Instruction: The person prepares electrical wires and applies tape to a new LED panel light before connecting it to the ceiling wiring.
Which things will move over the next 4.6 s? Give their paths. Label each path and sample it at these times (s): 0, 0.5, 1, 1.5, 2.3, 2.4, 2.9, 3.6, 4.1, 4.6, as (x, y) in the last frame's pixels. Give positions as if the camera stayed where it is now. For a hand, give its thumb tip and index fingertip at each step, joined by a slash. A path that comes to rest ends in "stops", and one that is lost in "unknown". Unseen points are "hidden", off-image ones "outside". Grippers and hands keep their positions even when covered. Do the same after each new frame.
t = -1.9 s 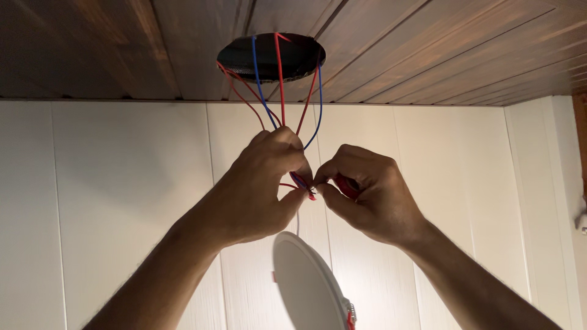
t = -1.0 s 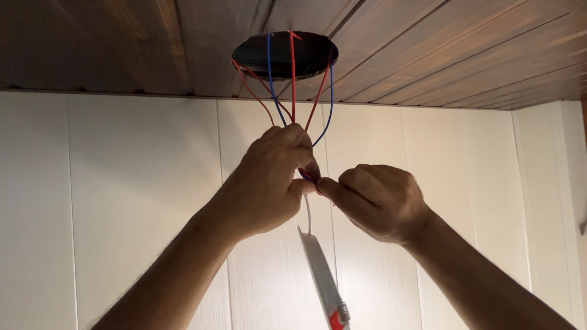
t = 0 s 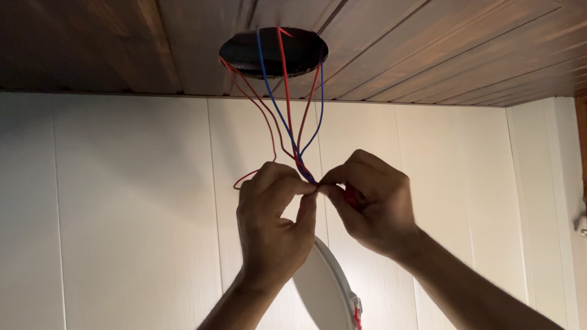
round white LED panel light: (326, 291) (321, 290) (310, 279) (333, 293) (320, 291) (310, 292) (320, 291) (334, 294) (323, 289) (316, 293)
red electrical tape roll: (352, 195) (354, 187) (351, 189) (355, 195) (363, 208) (364, 207) (368, 201) (374, 193) (363, 195) (353, 196)
right hand: (324, 186)/(326, 184) (324, 189)/(326, 196) (323, 193)/(325, 197) (326, 197)/(329, 199) (328, 194)/(328, 182) (321, 198)/(324, 187) (319, 194)/(327, 194) (338, 190)/(336, 191) (332, 190)/(328, 185) (324, 200)/(323, 202)

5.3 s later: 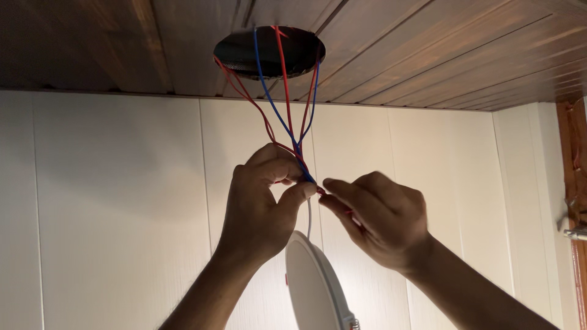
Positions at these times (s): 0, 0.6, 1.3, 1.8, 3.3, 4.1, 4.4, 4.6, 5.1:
round white LED panel light: (316, 291) (315, 288) (325, 291) (312, 288) (319, 288) (334, 284) (331, 292) (322, 290) (315, 289)
red electrical tape roll: (352, 215) (352, 185) (367, 206) (357, 194) (352, 188) (353, 192) (353, 193) (357, 197) (355, 211)
left hand: (312, 188)/(308, 189) (306, 185)/(306, 184) (314, 188)/(310, 188) (314, 189)/(311, 190) (308, 188)/(311, 189) (317, 200)/(316, 200) (308, 201)/(311, 195) (307, 200)/(309, 190) (300, 209)/(304, 195)
right hand: (320, 196)/(330, 180) (320, 187)/(318, 193) (328, 193)/(326, 186) (324, 195)/(328, 197) (321, 191)/(320, 197) stops

